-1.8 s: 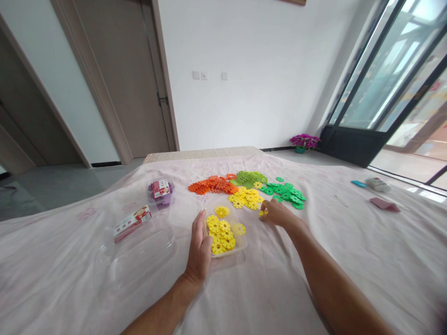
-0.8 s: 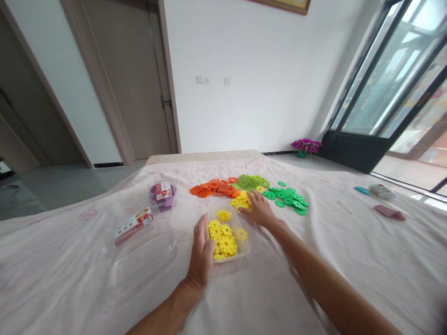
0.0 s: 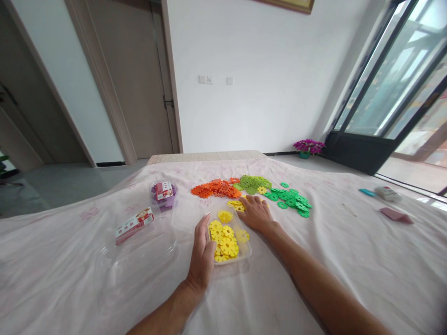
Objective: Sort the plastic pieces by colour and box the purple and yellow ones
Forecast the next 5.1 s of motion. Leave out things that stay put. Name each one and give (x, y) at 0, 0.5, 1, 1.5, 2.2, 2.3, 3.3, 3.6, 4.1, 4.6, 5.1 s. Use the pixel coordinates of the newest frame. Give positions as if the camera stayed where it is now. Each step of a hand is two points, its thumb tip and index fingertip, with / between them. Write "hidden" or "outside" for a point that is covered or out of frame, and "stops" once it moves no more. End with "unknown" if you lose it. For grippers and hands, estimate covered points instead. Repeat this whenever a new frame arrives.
clear plastic box of yellow pieces: (228, 239) (227, 239) (227, 238) (227, 239) (220, 239) (223, 236) (217, 238) (218, 237) (219, 236) stops
handful of yellow plastic pieces: (241, 205) (241, 202) (250, 206) (225, 214) hidden hidden hidden hidden hidden hidden hidden
left hand: (213, 240)/(208, 216) (213, 240)/(209, 217) (213, 241)/(210, 217) (213, 238)/(208, 216) (207, 238)/(202, 215) (208, 237)/(203, 214) (203, 232)/(196, 214) (203, 231)/(197, 214) (205, 234)/(200, 214) (206, 234)/(204, 216) (207, 234)/(206, 216)
right hand: (236, 211)/(240, 200) (244, 207)/(242, 206) (251, 197)/(254, 204) (228, 205)/(224, 204) (231, 222)/(225, 216) (227, 224)/(225, 221) (246, 247)/(240, 231) (249, 240)/(247, 232) (241, 201)/(240, 196) (252, 210)/(253, 207) (242, 215)/(250, 205)

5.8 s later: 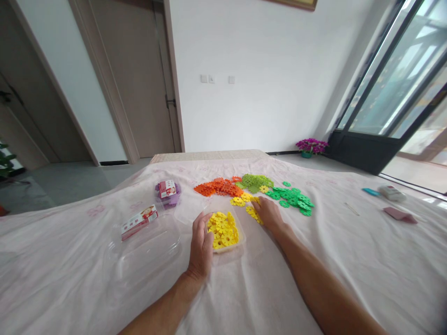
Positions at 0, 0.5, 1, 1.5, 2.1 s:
handful of yellow plastic pieces: (253, 211) (223, 215) hidden hidden hidden
few yellow plastic pieces: hidden (243, 224) (248, 221) (252, 213) (250, 211)
left hand: (210, 232)/(211, 216) (210, 232)/(207, 213) (212, 235)/(214, 216) (218, 234)/(216, 216) (219, 233)/(219, 218)
right hand: (254, 202)/(258, 207) (229, 198)/(226, 206) (245, 223)/(246, 213) (241, 200)/(241, 200) (252, 215)/(254, 209)

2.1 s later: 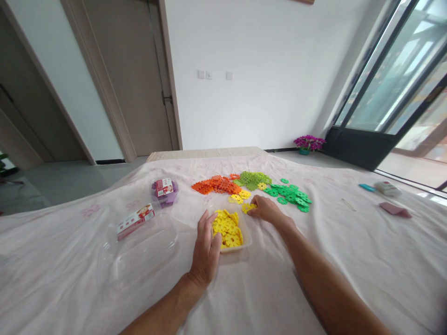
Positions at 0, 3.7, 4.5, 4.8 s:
smartphone in red case: hidden outside outside (177, 312)
left hand: (217, 231)/(216, 215) outside (162, 315)/(206, 308) (150, 289)/(198, 282)
right hand: (250, 212)/(251, 206) (156, 322)/(144, 299) (223, 253)/(207, 248) (223, 305)/(207, 276)

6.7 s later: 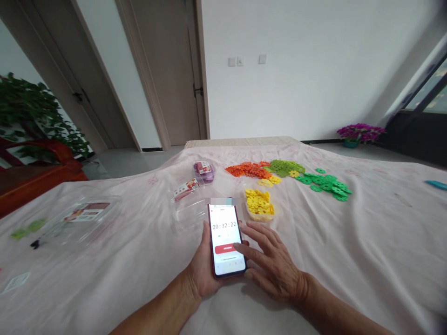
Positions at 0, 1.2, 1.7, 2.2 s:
right hand: (248, 272)/(236, 247) (254, 259)/(241, 246) stops

